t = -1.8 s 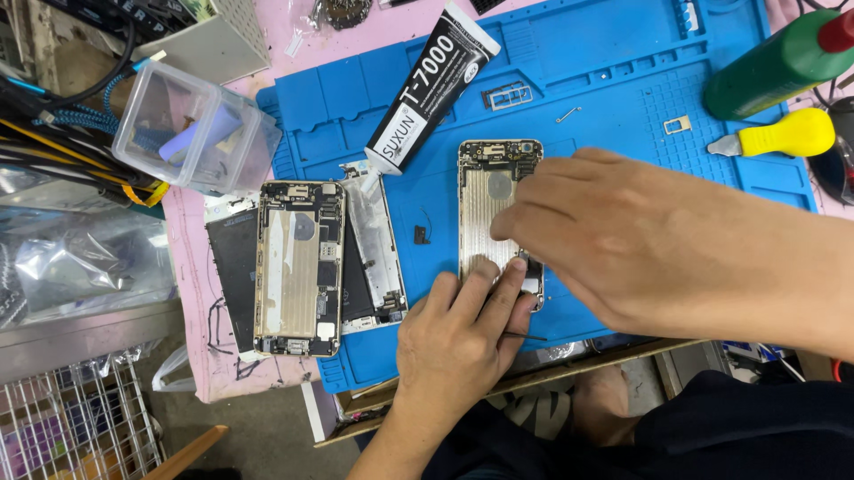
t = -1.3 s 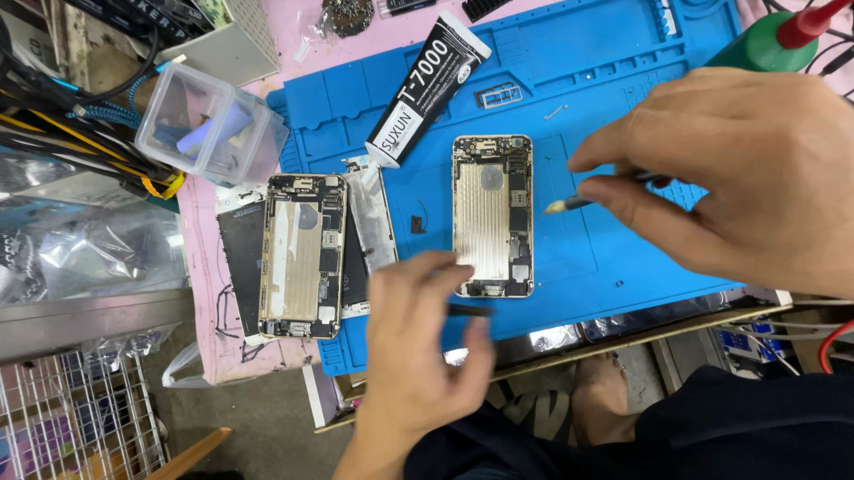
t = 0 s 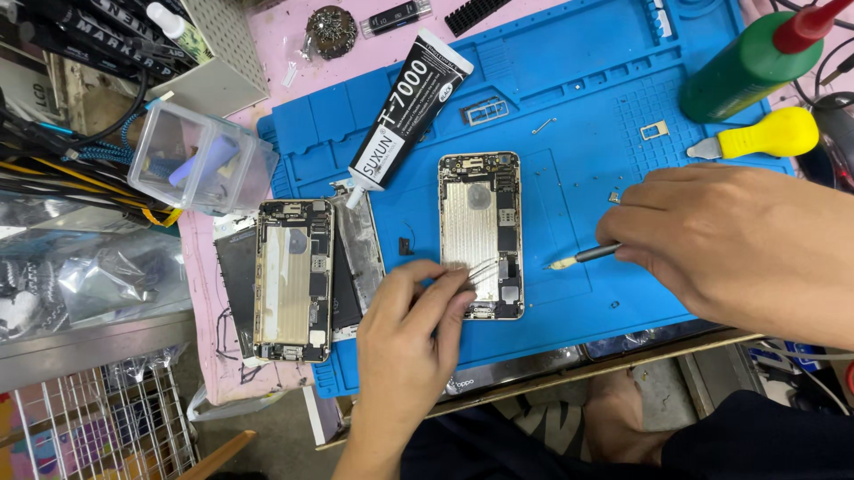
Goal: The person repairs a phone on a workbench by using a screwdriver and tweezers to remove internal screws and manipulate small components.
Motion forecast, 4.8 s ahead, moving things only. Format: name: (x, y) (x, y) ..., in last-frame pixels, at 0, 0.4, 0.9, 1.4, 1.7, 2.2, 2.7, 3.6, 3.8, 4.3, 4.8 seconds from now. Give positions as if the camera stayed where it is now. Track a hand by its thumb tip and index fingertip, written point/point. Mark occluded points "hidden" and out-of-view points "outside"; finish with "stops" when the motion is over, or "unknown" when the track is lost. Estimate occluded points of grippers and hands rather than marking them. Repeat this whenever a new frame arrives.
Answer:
gray precision screwdriver with red cap: (608, 249) (555, 239) (552, 246) (547, 254) (546, 253) (544, 255) (542, 256) (543, 255) (543, 255) (543, 256) (561, 257)
black curved tweezers: (454, 283) (469, 273) (474, 273) (474, 276) (475, 275) (474, 275) (474, 275) (474, 275) (475, 275) (474, 275) (464, 278)
right hand: (626, 269)/(607, 236) (600, 261)/(566, 236) (587, 269)/(568, 244) (580, 276)/(566, 251) (576, 275)/(557, 248) (575, 284)/(558, 252) (580, 282)/(556, 253) (580, 283)/(556, 252) (579, 284)/(555, 253) (581, 295)/(556, 260) (590, 281)/(570, 251)

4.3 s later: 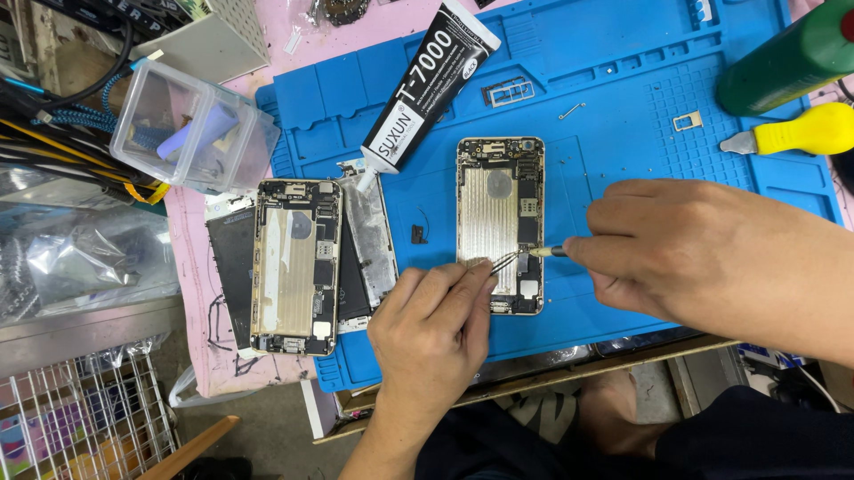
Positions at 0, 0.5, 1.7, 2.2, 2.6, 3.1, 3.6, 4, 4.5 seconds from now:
gray precision screwdriver with red cap: (564, 251) (586, 252) (680, 324) (678, 324) (675, 336) (629, 370) (636, 383) (635, 383) (629, 387)
black curved tweezers: (491, 269) (481, 272) (518, 356) (518, 364) (489, 362) (471, 362) (459, 356) (458, 360) (462, 379)
left hand: (486, 281)/(485, 262) (481, 280)/(477, 263) (563, 378)/(553, 347) (560, 371)/(550, 354) (541, 366)/(525, 355) (531, 369)/(515, 357) (514, 372)/(501, 356) (520, 374)/(507, 361) (528, 384)/(512, 367)
right hand: (604, 293)/(578, 254) (618, 279)/(596, 246) (693, 337)/(655, 312) (697, 334)/(658, 311) (696, 355)/(654, 327) (695, 403)/(644, 381) (708, 413)/(660, 399) (714, 413)/(663, 395) (711, 418)/(665, 402)

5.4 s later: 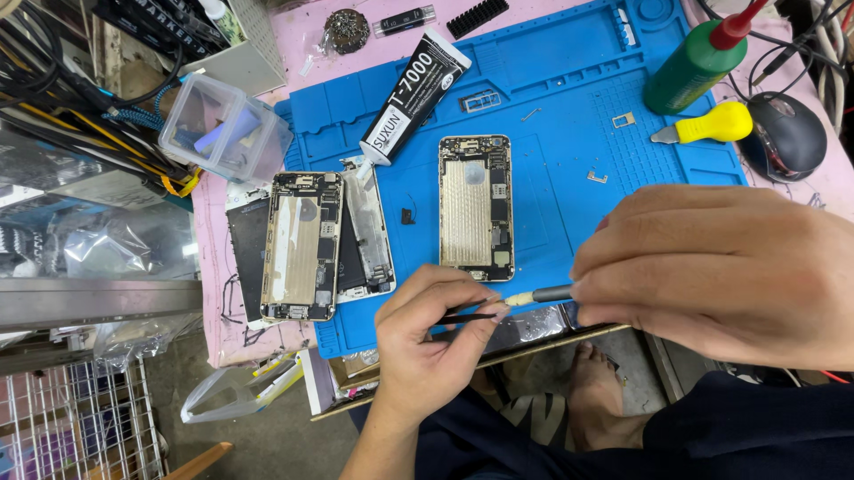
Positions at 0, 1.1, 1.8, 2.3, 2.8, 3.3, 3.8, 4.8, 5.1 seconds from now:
gray precision screwdriver with red cap: (566, 292) (552, 287) (558, 289) (558, 291) (547, 283) (560, 288) (558, 288) (513, 267) (554, 237)
black curved tweezers: (456, 316) (475, 312) (462, 313) (462, 315) (489, 308) (451, 304) (450, 309) (454, 293) (449, 277)
left hand: (496, 310)/(489, 295) (480, 310)/(484, 288) (485, 309)/(481, 292) (486, 312)/(483, 292) (471, 311)/(488, 282) (485, 297)/(480, 284) (483, 306)/(482, 289) (486, 289)/(480, 266) (459, 275)/(456, 253)
right hand: (605, 332)/(589, 296) (596, 327)/(565, 289) (596, 331)/(577, 295) (603, 331)/(578, 295) (594, 321)/(555, 284) (601, 328)/(573, 289) (604, 327)/(569, 293) (555, 314)/(524, 261) (544, 269)/(524, 225)

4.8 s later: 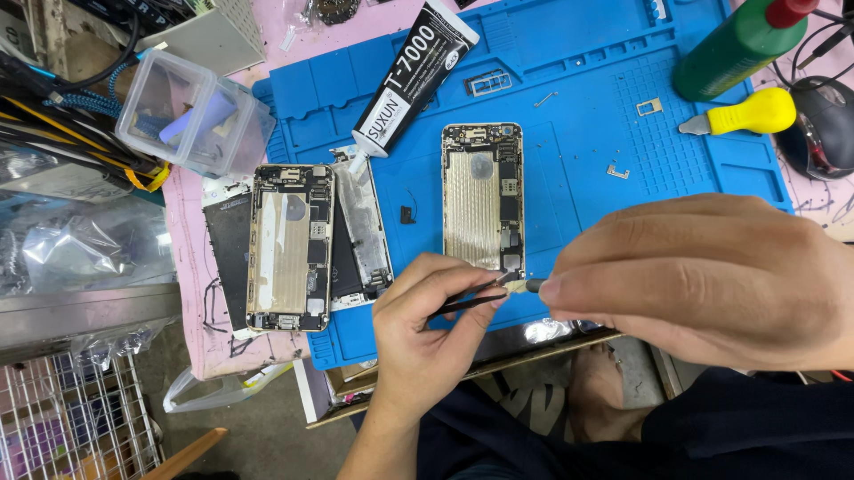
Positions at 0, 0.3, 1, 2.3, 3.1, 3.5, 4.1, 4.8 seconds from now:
gray precision screwdriver with red cap: (536, 285) (578, 244) (552, 230) hidden hidden hidden hidden hidden
black curved tweezers: (462, 300) (456, 281) (449, 269) (440, 272) (413, 277) stops
left hand: (497, 296)/(491, 272) (466, 277)/(464, 255) (455, 266)/(453, 249) (449, 269)/(445, 252) (431, 267)/(425, 256) stops
right hand: (583, 338)/(552, 283) (564, 278)/(543, 229) (545, 262)/(525, 217) (531, 261)/(502, 234) (535, 262)/(532, 253) (510, 264)/(492, 241) (520, 259)/(494, 240) (502, 260)/(529, 240)

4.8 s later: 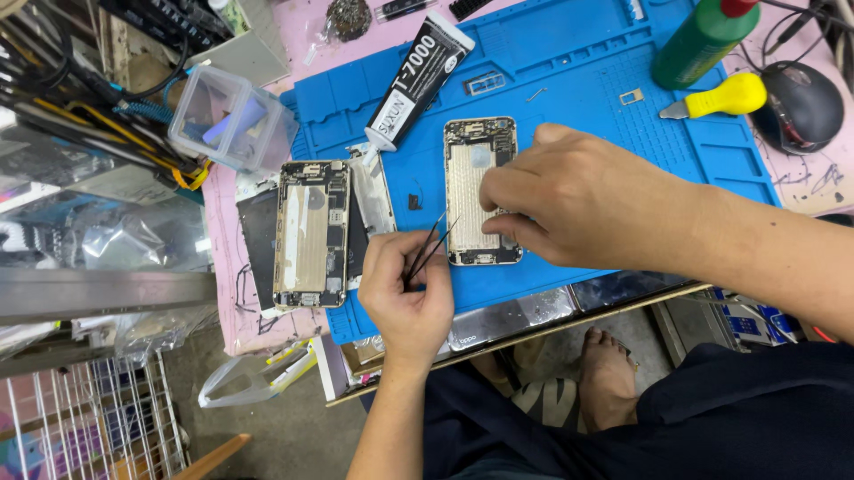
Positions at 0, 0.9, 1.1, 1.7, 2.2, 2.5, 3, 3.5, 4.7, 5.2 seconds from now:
gray precision screwdriver with red cap: hidden (559, 206) (562, 210) (557, 212) (555, 213) (549, 206) (548, 206) (548, 212) (651, 124) (682, 108)
black curved tweezers: (423, 257) (434, 257) (436, 255) (494, 268) (499, 273) (501, 274) (498, 273) (500, 273) stops
left hand: (433, 248)/(429, 238) (437, 254)/(438, 237) (438, 253)/(439, 236) (495, 276)/(506, 244) (496, 282)/(509, 241) (495, 280)/(510, 244) (496, 280)/(508, 244) (494, 279)/(509, 243) (495, 275)/(508, 243) (493, 270)/(508, 243)
right hand: (495, 232)/(518, 211) (558, 221)/(557, 205) (557, 229)/(563, 209) (569, 206)/(566, 206) (563, 224)/(559, 209) (560, 214)/(557, 202) (558, 215)/(552, 203) (558, 220)/(556, 208) (666, 135)/(669, 117) (709, 116)/(716, 103)

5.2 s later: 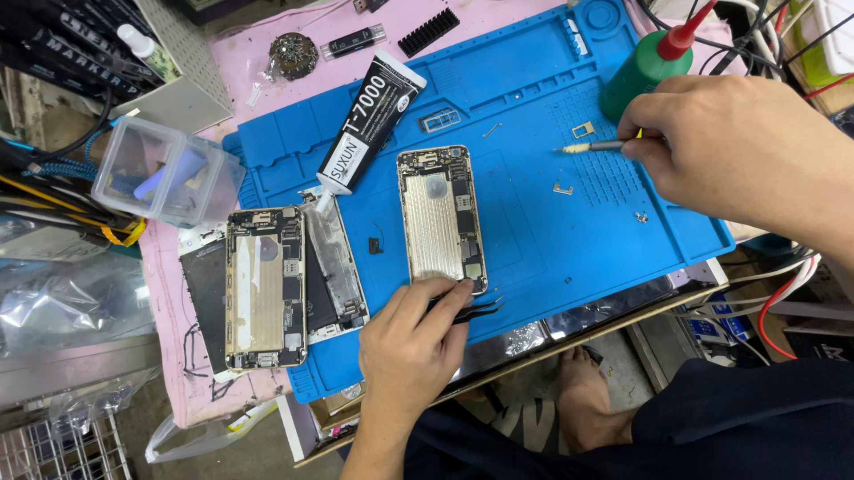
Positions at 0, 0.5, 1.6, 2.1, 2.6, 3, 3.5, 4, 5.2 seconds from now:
gray precision screwdriver with red cap: (617, 144) (590, 169) (525, 266) (502, 279) (470, 294) (473, 286) (488, 224) (477, 230) (471, 256)
black curved tweezers: (467, 312) (462, 319) (444, 329) (436, 343) (435, 330) (423, 333) (396, 328) (399, 328) (421, 325)
left hand: (456, 314)/(468, 286) (455, 314)/(460, 289) (449, 330)/(455, 292) (445, 328)/(446, 315) (441, 320)/(439, 307) (436, 322)/(433, 305) (410, 309)/(409, 288) (413, 305)/(410, 289) (438, 314)/(431, 294)
right hand: (641, 152)/(646, 138) (596, 180)/(603, 163) (549, 273)/(526, 256) (535, 284)/(516, 269) (540, 315)/(490, 291) (470, 319)/(460, 274) (481, 246)/(468, 206) (476, 253)/(457, 216) (467, 283)/(457, 246)

